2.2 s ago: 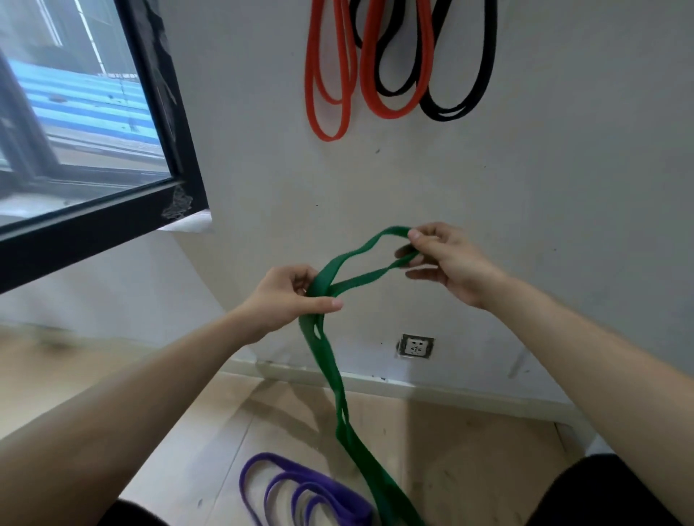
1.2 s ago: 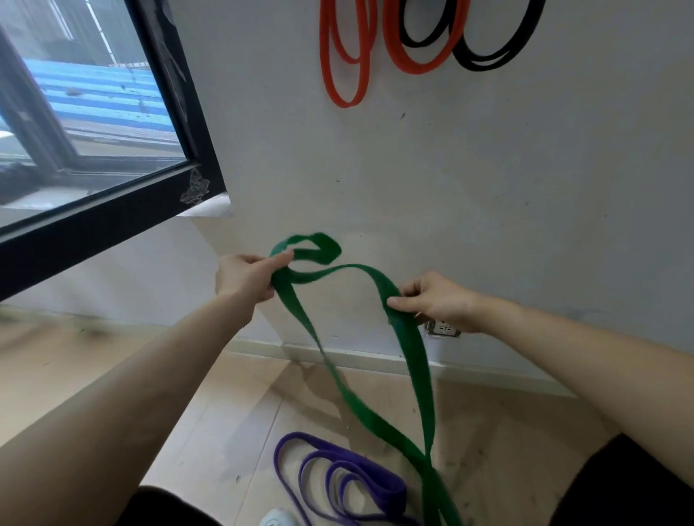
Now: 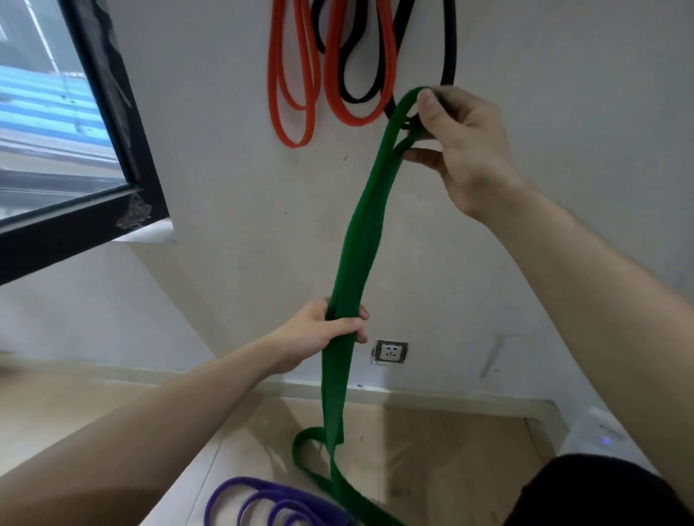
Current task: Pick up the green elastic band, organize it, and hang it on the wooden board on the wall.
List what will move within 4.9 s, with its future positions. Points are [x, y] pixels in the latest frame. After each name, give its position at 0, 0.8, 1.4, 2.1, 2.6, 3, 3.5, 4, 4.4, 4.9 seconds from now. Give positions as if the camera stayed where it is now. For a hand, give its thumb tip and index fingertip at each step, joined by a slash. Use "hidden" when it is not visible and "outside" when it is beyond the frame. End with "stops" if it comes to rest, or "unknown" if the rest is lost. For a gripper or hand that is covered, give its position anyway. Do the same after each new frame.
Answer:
green elastic band: [345, 304] [288, 368] [298, 368] [339, 297] [295, 317] [321, 375] [335, 378] [324, 277] [314, 270] [318, 293]
left hand: [360, 323]/[363, 320] [315, 291]/[304, 278] [313, 315]/[312, 291] [340, 335]/[337, 324] [319, 285]/[314, 271] [346, 299]/[346, 281] [330, 318]/[327, 297] [331, 310]/[325, 293] [318, 284]/[319, 267] [326, 307]/[325, 285]
right hand: [421, 102]/[404, 111] [385, 341]/[381, 309] [321, 306]/[322, 294] [401, 236]/[400, 228] [406, 309]/[403, 302] [364, 338]/[354, 315] [334, 294]/[331, 281] [378, 225]/[374, 223] [353, 326]/[355, 313] [326, 309]/[324, 293]

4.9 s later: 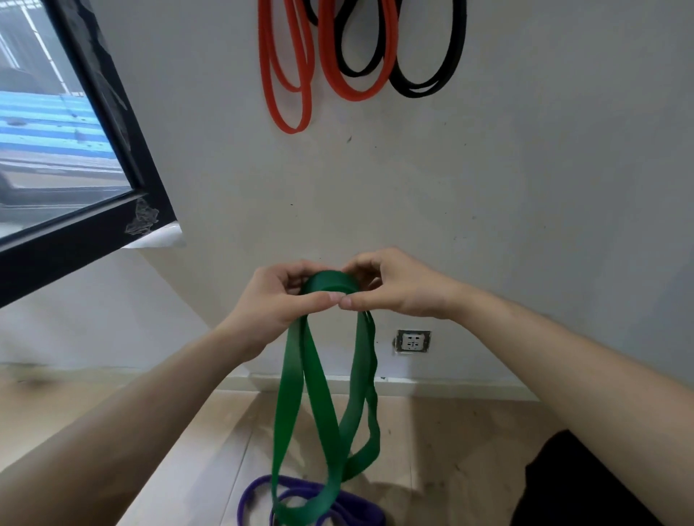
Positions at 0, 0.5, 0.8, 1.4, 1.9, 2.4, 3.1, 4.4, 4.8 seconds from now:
green elastic band: [330, 284] [361, 212] [369, 225] [348, 284] [368, 233] [368, 249] [341, 339] [420, 251] [414, 272]
left hand: [339, 298]/[337, 275] [330, 312]/[323, 297] [314, 282]/[309, 258] [337, 285]/[341, 256] [340, 312]/[334, 293] [315, 294]/[304, 257] [341, 321]/[330, 266] [308, 292]/[323, 294] [283, 274]/[291, 278]
right hand: [340, 301]/[336, 283] [377, 215]/[374, 209] [397, 235]/[392, 236] [344, 313]/[330, 272] [364, 249]/[359, 237] [391, 259]/[388, 257] [347, 290]/[345, 276] [425, 254]/[421, 248] [427, 268]/[424, 268]

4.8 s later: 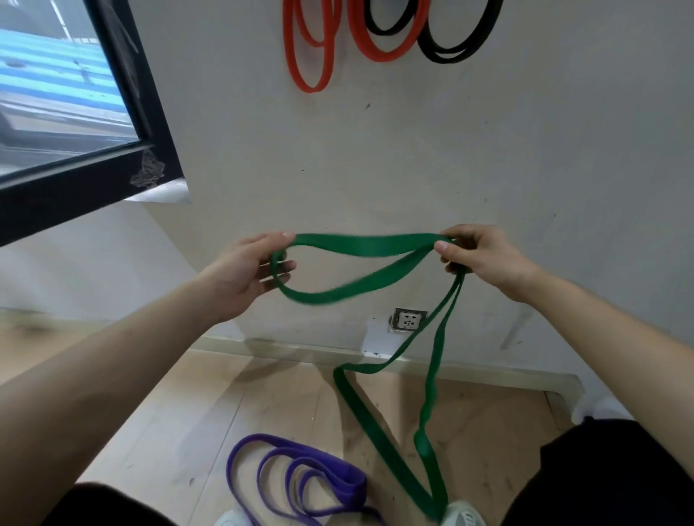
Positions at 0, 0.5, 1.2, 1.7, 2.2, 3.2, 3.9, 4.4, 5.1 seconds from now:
green elastic band: [423, 247] [427, 242] [383, 269] [361, 285] [352, 248] [333, 228] [359, 209] [391, 271] [379, 291]
left hand: [291, 237]/[299, 242] [275, 264]/[284, 253] [376, 300]/[372, 286] [327, 218]/[328, 217] [277, 290]/[278, 280] [338, 243]/[336, 244] [336, 267]/[343, 250] [405, 313]/[390, 259] [392, 313]/[389, 281]
right hand: [435, 245]/[432, 245] [429, 246]/[426, 240] [381, 286]/[380, 262] [359, 328]/[359, 311] [383, 266]/[382, 246] [350, 320]/[350, 305] [369, 237]/[357, 196] [388, 218]/[378, 196] [460, 190]/[452, 167]

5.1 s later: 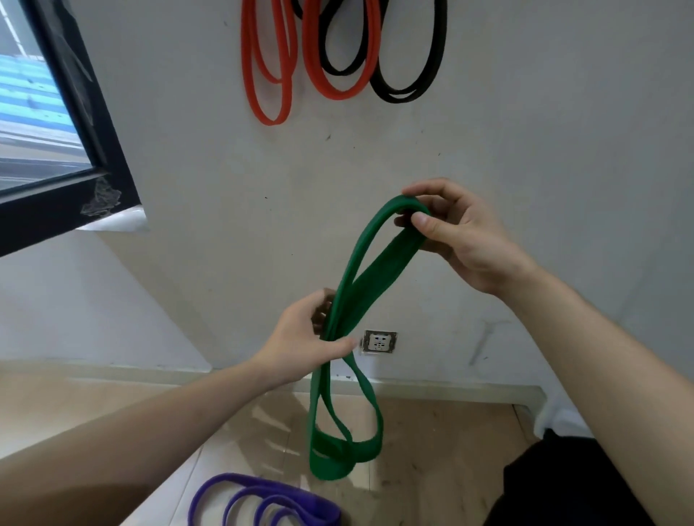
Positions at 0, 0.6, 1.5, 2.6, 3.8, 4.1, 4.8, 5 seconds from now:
green elastic band: [342, 320] [318, 334] [329, 310] [344, 280] [337, 292] [354, 290] [407, 211] [458, 127]
left hand: [356, 341]/[352, 309] [336, 324]/[337, 287] [316, 330]/[333, 305] [352, 321]/[355, 283] [354, 314]/[345, 281] [355, 331]/[340, 293] [389, 269]/[383, 224] [418, 184]/[406, 123]
right hand: [414, 221]/[405, 199] [406, 315]/[393, 274] [344, 306]/[344, 287] [371, 257]/[367, 241] [347, 314]/[337, 284] [361, 301]/[351, 281] [425, 209]/[414, 189] [477, 145]/[474, 126]

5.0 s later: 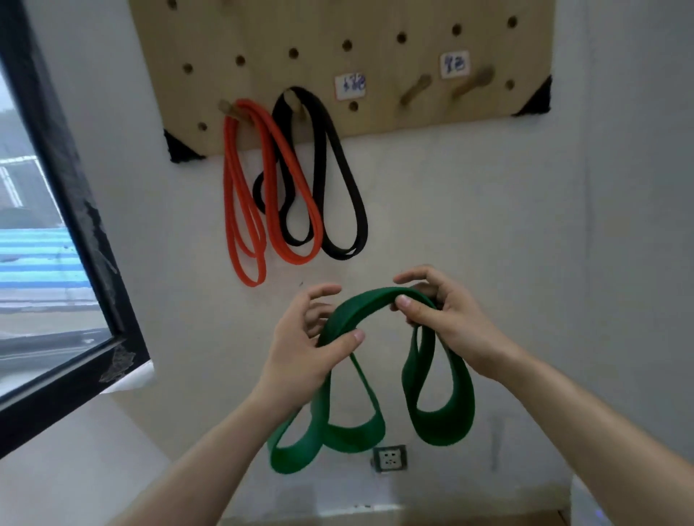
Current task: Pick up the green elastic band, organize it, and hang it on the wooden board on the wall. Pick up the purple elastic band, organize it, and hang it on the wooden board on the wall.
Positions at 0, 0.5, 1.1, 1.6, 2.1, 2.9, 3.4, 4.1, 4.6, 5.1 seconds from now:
green elastic band: [371, 302] [423, 100] [427, 38] [423, 66] [420, 73] [389, 274] stops
left hand: [361, 334]/[342, 292] [400, 128]/[383, 104] [415, 59]/[412, 43] [405, 117]/[410, 70] [401, 129]/[399, 72] [378, 270]/[371, 245] outside outside outside [318, 447]/[316, 443]
right hand: [397, 299]/[394, 283] [453, 117]/[448, 89] [434, 112]/[443, 31] [413, 134]/[434, 71] [409, 141]/[428, 76] [404, 248]/[405, 226] outside/[356, 517] outside outside [348, 480]/[346, 462]

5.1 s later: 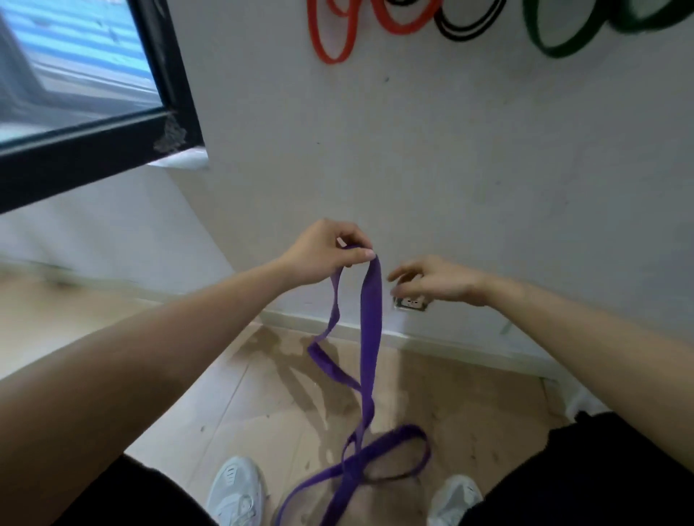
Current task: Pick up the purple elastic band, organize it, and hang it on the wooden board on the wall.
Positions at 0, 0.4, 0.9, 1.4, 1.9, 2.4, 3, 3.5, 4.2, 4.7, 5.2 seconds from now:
purple elastic band: [367, 390] [340, 348] [328, 325] [373, 331] [390, 321] [393, 312] [390, 313] [355, 310] [351, 299] [389, 275] [415, 260]
left hand: [370, 256]/[368, 254] [319, 175]/[316, 184] [258, 150]/[254, 158] [276, 259]/[268, 266] [370, 254]/[375, 238] [424, 260]/[413, 239] [414, 251]/[408, 250] [359, 222]/[368, 215] [374, 268]/[372, 244] [419, 220]/[417, 194] [433, 236]/[426, 228]
right hand: [390, 292]/[387, 280] [358, 317]/[350, 314] [342, 358]/[336, 350] [398, 239]/[399, 232] [403, 190]/[402, 199] [426, 166]/[431, 157] [455, 152]/[449, 154] [422, 248]/[422, 216] [406, 216]/[406, 209] [477, 119]/[469, 118] [513, 116]/[501, 120]

